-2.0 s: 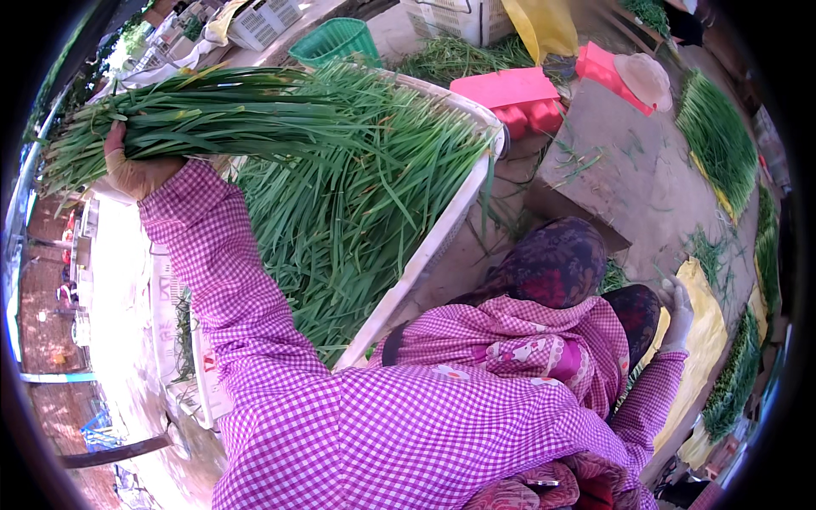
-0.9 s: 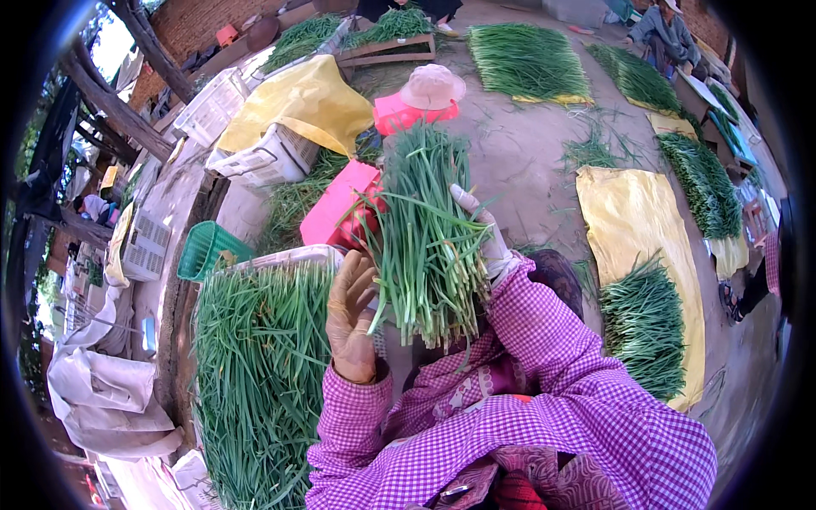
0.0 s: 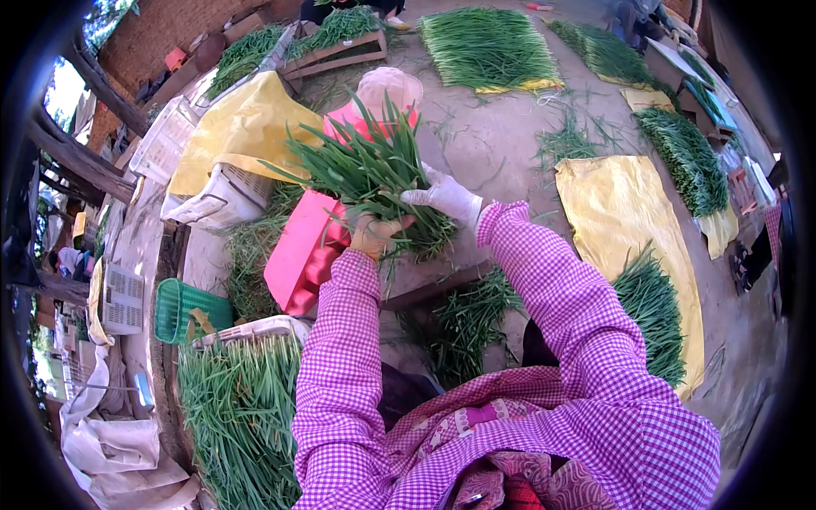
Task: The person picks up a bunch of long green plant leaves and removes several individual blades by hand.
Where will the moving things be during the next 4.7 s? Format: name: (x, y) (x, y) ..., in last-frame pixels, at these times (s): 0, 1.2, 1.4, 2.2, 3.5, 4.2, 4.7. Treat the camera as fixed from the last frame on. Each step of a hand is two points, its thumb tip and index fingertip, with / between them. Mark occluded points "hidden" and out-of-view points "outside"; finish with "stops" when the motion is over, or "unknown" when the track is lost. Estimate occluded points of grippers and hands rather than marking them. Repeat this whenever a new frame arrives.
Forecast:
bunch of long green leaves: (380, 178) (335, 180) (322, 199) (348, 220) (326, 231) (419, 238) (356, 229)
left hand: (412, 217)/(400, 188) (366, 170)/(354, 157) (313, 180)/(310, 173) (299, 188)/(310, 174) (290, 199)/(289, 201) (430, 208)/(436, 193) (298, 196)/(300, 188)
right hand: (403, 198)/(404, 158) (389, 232)/(396, 171) (434, 224)/(436, 211) (449, 237)/(436, 227) (464, 265)/(488, 229) (450, 282)/(435, 250) (508, 273)/(508, 270)

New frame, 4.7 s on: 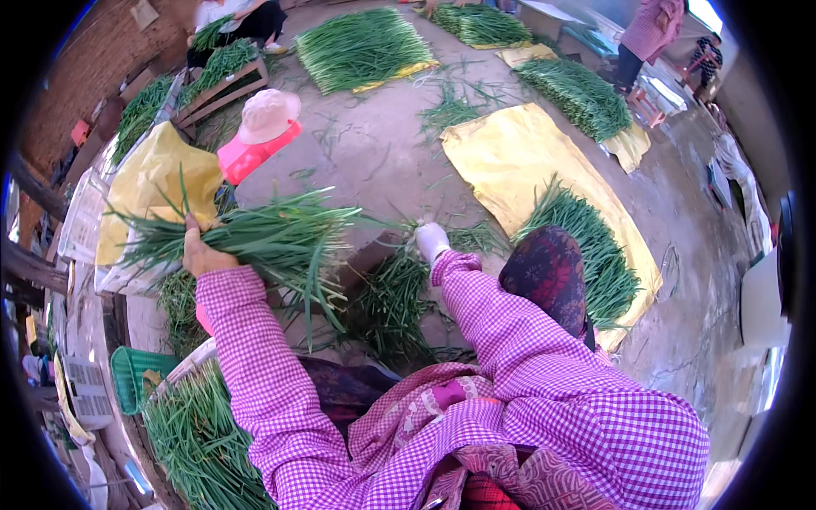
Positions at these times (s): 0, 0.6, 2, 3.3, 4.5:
bunch of long green leaves: (252, 238) (289, 218) (225, 224) (212, 231) (221, 237)
left hand: (196, 221)/(197, 214) (246, 197)/(243, 190) (161, 227)/(177, 211) (146, 274)/(154, 251) (151, 240)/(157, 217)
right hand: (414, 243)/(415, 241) (352, 229)/(358, 218) (298, 233)/(309, 223) (371, 264)/(368, 271) (301, 243)/(297, 250)

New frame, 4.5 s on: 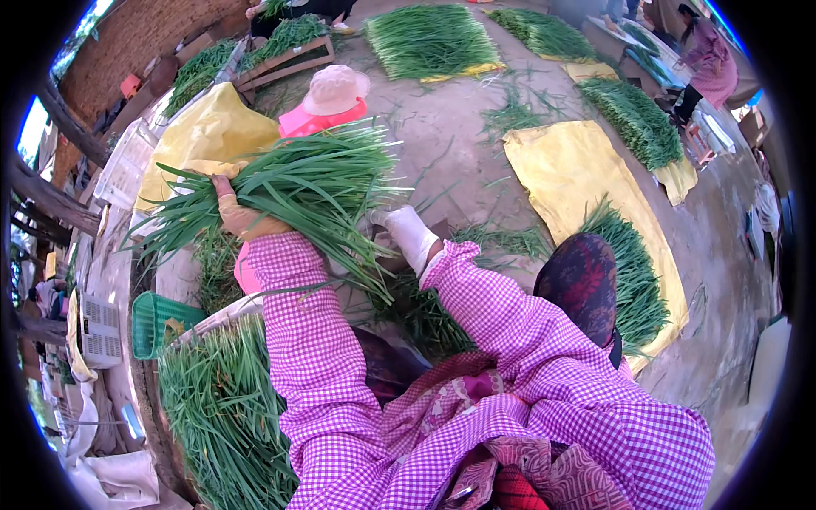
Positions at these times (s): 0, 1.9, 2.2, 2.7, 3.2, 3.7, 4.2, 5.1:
bunch of long green leaves: (288, 191) (261, 206) (265, 206) (272, 187) (270, 188) (274, 177) (287, 177) (281, 188)
left hand: (214, 181)/(224, 161) (208, 201)/(215, 198) (196, 217)/(206, 209) (199, 211)/(211, 193) (197, 216)/(207, 199) (202, 216)/(210, 198) (220, 200)/(232, 179) (210, 214)/(218, 198)
right hand: (368, 213)/(361, 220) (363, 233)/(354, 224) (439, 241)/(442, 232) (432, 178)/(416, 170) (460, 190)/(450, 195) (403, 212)/(394, 219) (386, 218)/(373, 200) (381, 224)/(382, 216)

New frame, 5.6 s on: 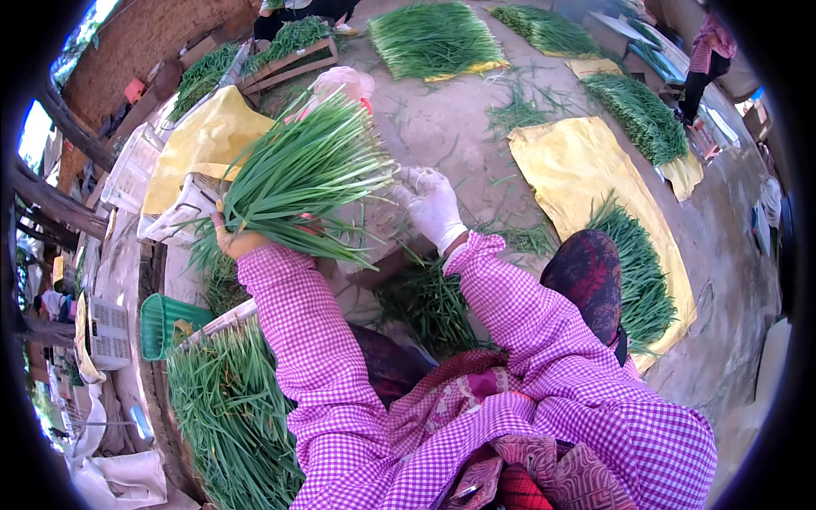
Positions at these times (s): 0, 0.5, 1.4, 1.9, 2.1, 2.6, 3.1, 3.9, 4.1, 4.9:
bunch of long green leaves: (288, 178) (297, 186) (291, 192) (311, 199) (303, 202) (292, 208) (297, 204) (301, 208) (287, 215) (321, 232)
left hand: (214, 213)/(224, 193) (212, 207)/(225, 187) (204, 208)/(215, 191) (236, 172)/(255, 169) (233, 174)/(252, 171) (201, 204)/(220, 202) (211, 191)/(231, 200) (222, 182)/(249, 195) (202, 196)/(226, 205) (230, 201)/(249, 214)
right hand: (402, 184)/(407, 171) (412, 171)/(409, 155) (445, 182)/(434, 178) (412, 192)/(401, 187) (405, 212)/(393, 206) (438, 217)/(435, 221) (388, 209)/(393, 192) (384, 224)/(385, 222) (437, 235)/(441, 232) (410, 204)/(417, 190)

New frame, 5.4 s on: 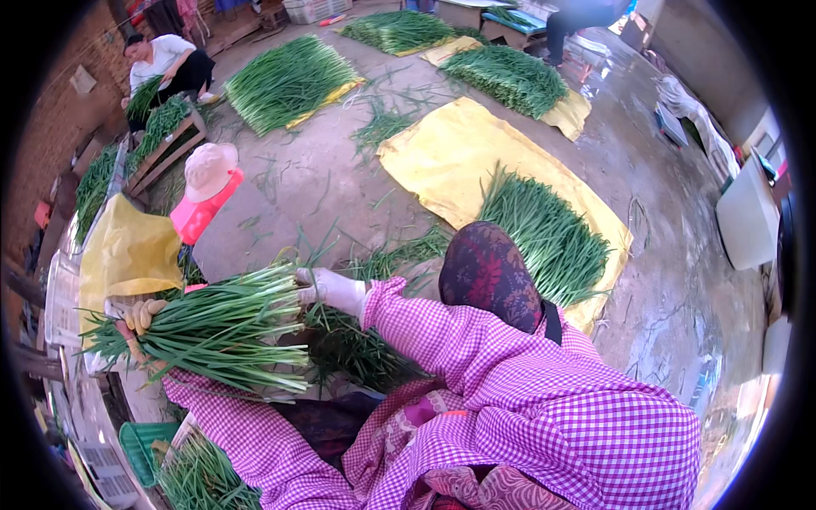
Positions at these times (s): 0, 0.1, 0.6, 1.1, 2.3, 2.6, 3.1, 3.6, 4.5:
bunch of long green leaves: (204, 331) (211, 320) (220, 295) (190, 312) (196, 296) (207, 289) (218, 287) (212, 301) (200, 304)
left hand: (117, 320)/(130, 332) (129, 302)/(140, 315) (151, 279)/(163, 271) (132, 324)/(141, 305) (140, 331)/(148, 310) (145, 320)/(149, 297) (152, 309)/(159, 290) (146, 307)/(153, 296) (137, 320)/(140, 308)
right hand: (290, 297)/(276, 275) (283, 298)/(270, 290) (288, 272)/(281, 262) (297, 276)/(302, 296) (324, 242)/(323, 259) (289, 255)/(288, 250) (269, 281)/(267, 272) (272, 293)/(259, 288) (275, 247)/(278, 230)

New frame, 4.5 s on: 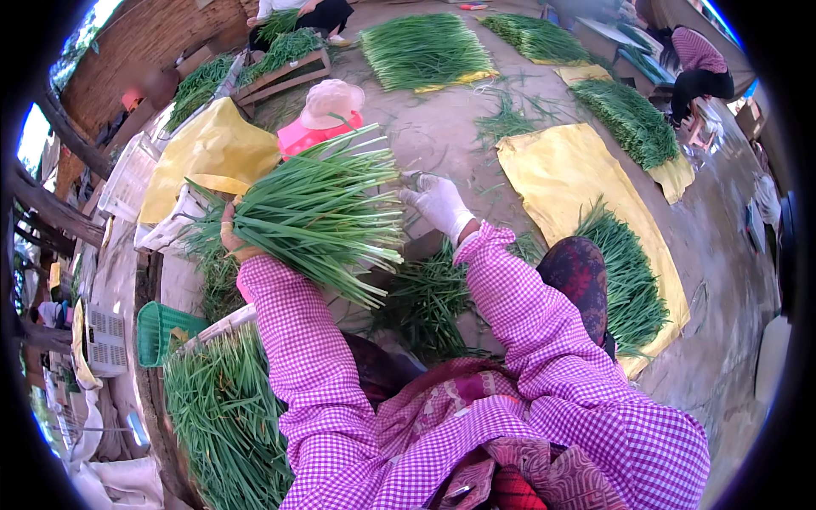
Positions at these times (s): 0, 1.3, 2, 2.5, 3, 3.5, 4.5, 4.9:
bunch of long green leaves: (301, 214) (271, 222) (279, 224) (277, 223) (283, 223) (275, 230) (358, 213) (295, 222)
left hand: (229, 205)/(239, 195) (208, 212)/(222, 206) (217, 214)/(230, 208) (206, 226)/(218, 212) (214, 213)/(227, 195) (203, 228)/(206, 207) (355, 179)/(359, 162) (227, 208)/(236, 207)
right hand: (404, 189)/(409, 175) (390, 190)/(378, 194) (358, 227)/(358, 215) (395, 212)/(392, 200) (360, 205)/(348, 192) (406, 237)/(405, 236) (366, 247)/(356, 227) (412, 225)/(404, 228)

